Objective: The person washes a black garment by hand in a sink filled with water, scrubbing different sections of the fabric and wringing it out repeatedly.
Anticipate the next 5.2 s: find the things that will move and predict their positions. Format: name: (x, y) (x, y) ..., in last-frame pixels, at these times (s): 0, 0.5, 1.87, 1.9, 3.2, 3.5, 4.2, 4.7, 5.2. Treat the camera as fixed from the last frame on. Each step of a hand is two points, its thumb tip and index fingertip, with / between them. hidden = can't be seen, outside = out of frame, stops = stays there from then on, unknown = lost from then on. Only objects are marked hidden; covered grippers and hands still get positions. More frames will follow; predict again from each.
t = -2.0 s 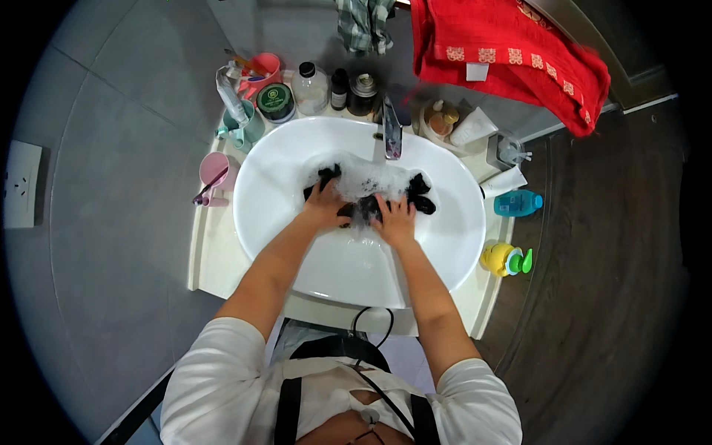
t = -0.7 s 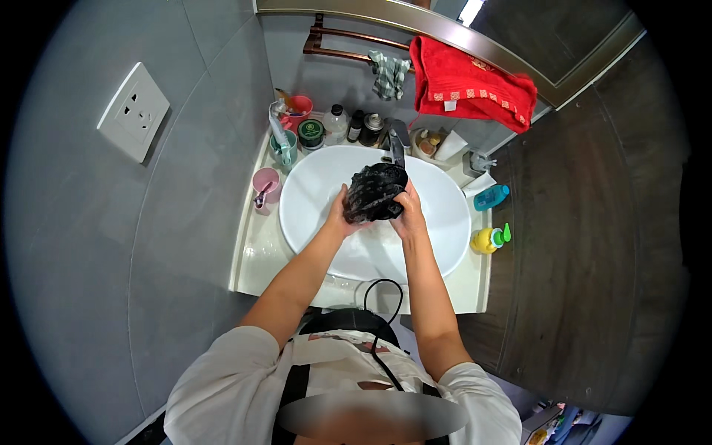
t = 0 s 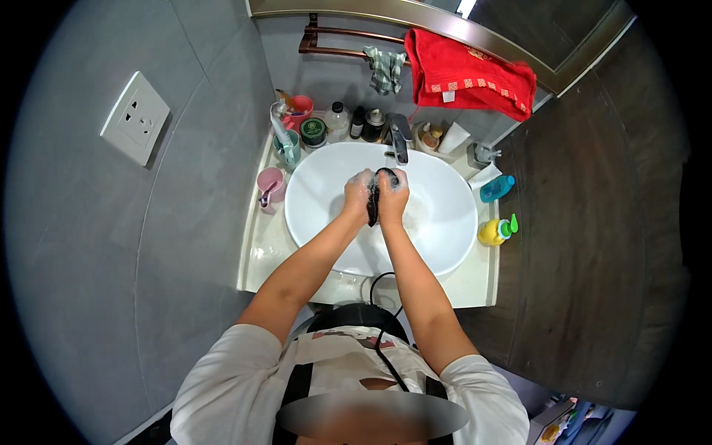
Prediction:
black garment: (375, 196) (380, 204) (353, 217) (354, 216) (376, 190) (366, 175) (366, 201) (359, 208) (362, 218)
left hand: (364, 168)/(371, 175) (372, 179)/(381, 188) (321, 207)/(326, 211) (323, 207)/(328, 211) (365, 151)/(377, 159) (364, 147)/(379, 154) (358, 177)/(375, 184) (318, 207)/(332, 209) (318, 217)/(329, 218)
right hand: (377, 175)/(383, 174) (392, 175)/(393, 179) (374, 243)/(369, 226) (376, 239)/(373, 222) (382, 162)/(389, 156) (374, 156)/(376, 159) (396, 185)/(386, 193) (375, 223)/(380, 194) (381, 240)/(378, 225)

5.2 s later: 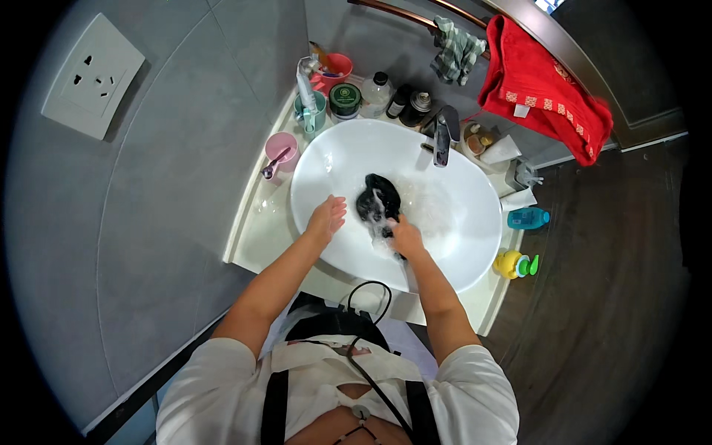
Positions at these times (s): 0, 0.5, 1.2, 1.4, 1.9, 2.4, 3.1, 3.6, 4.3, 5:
black garment: (379, 206) (393, 195) (387, 193) (394, 197) (402, 210) (408, 205) (384, 212) (395, 197) (390, 192) (396, 213)
left hand: (332, 196)/(344, 199) (363, 166)/(373, 172) (381, 156)/(387, 169) (394, 164)/(402, 177) (365, 164)/(359, 175) (357, 187)/(357, 186) (351, 198)/(354, 200) (365, 167)/(378, 170) (384, 152)/(392, 166) (347, 178)/(350, 182)
right hand: (394, 235)/(394, 219) (399, 214)/(404, 190) (388, 184)/(397, 177) (402, 179)/(409, 178) (435, 208)/(437, 201) (431, 220)/(443, 204) (410, 233)/(412, 217) (411, 213)/(406, 173) (391, 190)/(403, 173) (430, 207)/(433, 207)

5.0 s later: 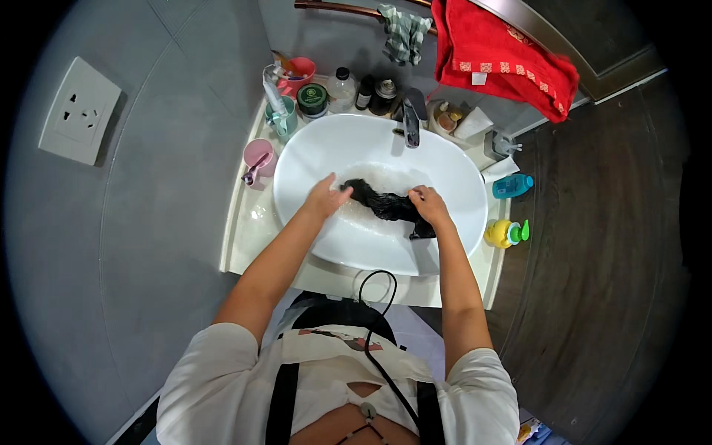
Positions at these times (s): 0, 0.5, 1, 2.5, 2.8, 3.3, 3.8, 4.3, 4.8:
black garment: (387, 205) (381, 200) (391, 195) (377, 201) (378, 205) (378, 206) (377, 193) (374, 202) (378, 190)
left hand: (337, 178)/(340, 181) (335, 201)/(339, 204) (333, 206)/(337, 207) (367, 160)/(375, 169) (372, 175)/(384, 182) (345, 184)/(345, 181) (332, 196)/(333, 194) (341, 198)/(341, 198) (351, 164)/(366, 167)
right hand: (418, 195)/(422, 195) (397, 216)/(396, 209) (393, 223)/(402, 196) (380, 177)/(385, 173) (381, 176)/(387, 178) (436, 201)/(438, 198) (398, 208)/(401, 192) (395, 224)/(397, 207) (390, 198)/(377, 176)

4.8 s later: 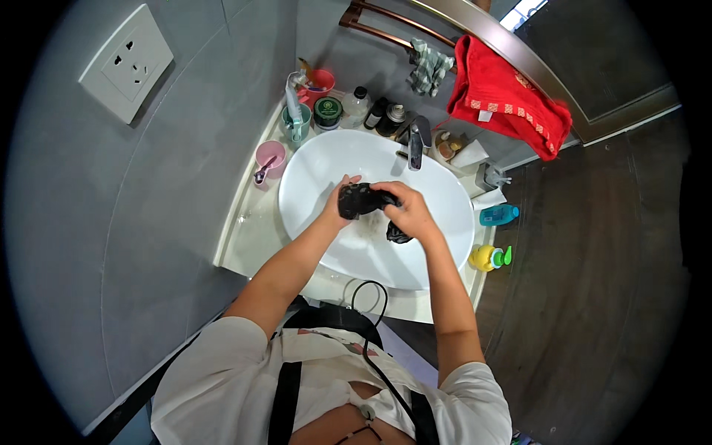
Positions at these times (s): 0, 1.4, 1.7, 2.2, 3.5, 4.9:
black garment: (370, 201) (366, 219) (368, 224) (383, 215) (382, 185) (413, 166)
left hand: (345, 174)/(358, 179) (337, 225)/(336, 213) (332, 218)/(332, 214) (339, 184)/(341, 184) (357, 175)/(376, 179) (412, 148)/(406, 156)
right hand: (384, 209)/(375, 188) (396, 240)/(399, 233) (404, 245)/(405, 240) (443, 215)/(439, 211) (398, 194)/(402, 161) (431, 158)/(418, 156)

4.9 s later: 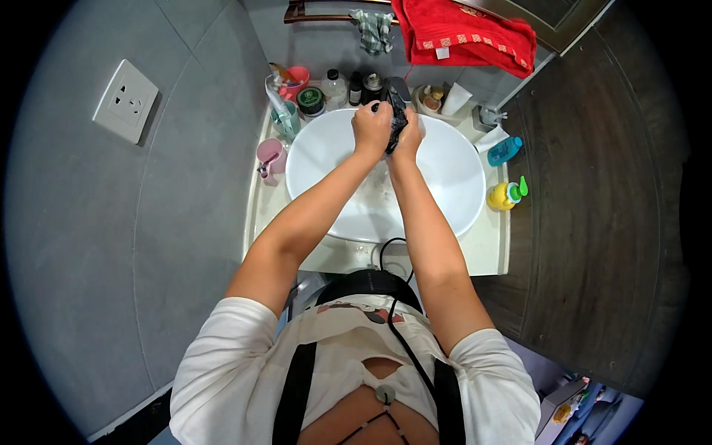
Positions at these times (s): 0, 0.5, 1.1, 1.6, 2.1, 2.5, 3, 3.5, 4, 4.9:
black garment: (395, 120) (395, 150) (375, 159) (362, 156) (382, 171) (393, 172) (394, 162) (369, 179) (368, 177) (403, 167)
left hand: (385, 103)/(384, 113) (343, 110)/(344, 122) (367, 112)/(372, 130) (352, 115)/(359, 133) (346, 167)/(350, 145) (328, 151)/(335, 144) (326, 140)/(335, 133) (342, 153)/(351, 145) (330, 168)/(336, 160) (380, 184)/(372, 167)
right hand: (411, 109)/(398, 111) (432, 139)/(420, 132) (412, 169)/(415, 156) (373, 172)/(380, 162) (435, 144)/(436, 145) (465, 154)/(466, 153) (465, 151)/(466, 150) (396, 189)/(395, 188) (378, 179)/(381, 175) (423, 135)/(409, 118)

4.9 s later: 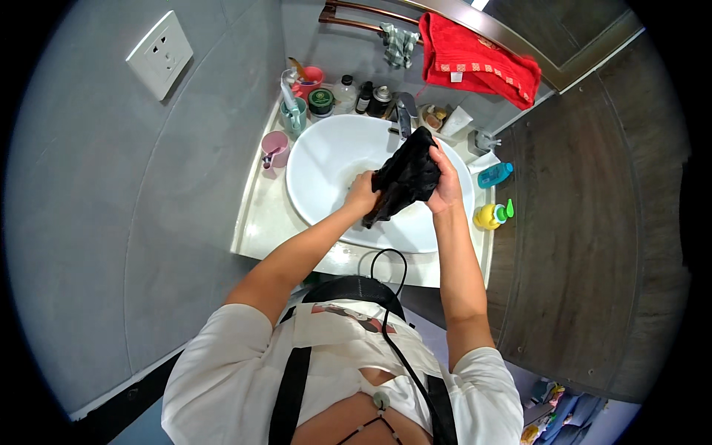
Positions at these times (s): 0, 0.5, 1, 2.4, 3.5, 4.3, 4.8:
black garment: (405, 177) (391, 185) (394, 165) (371, 186) (404, 150) (377, 205) (381, 202)
left hand: (378, 191)/(372, 174) (321, 152)/(325, 146) (338, 111)/(349, 117) (380, 149)/(379, 140) (317, 87)/(325, 76) (324, 218)/(342, 204) (340, 188)/(341, 196)
right hand: (433, 148)/(421, 131) (483, 191)/(478, 182) (470, 184)/(469, 180) (376, 177)/(384, 162) (493, 156)/(500, 138) (429, 233)/(427, 227) (435, 195)/(428, 206)

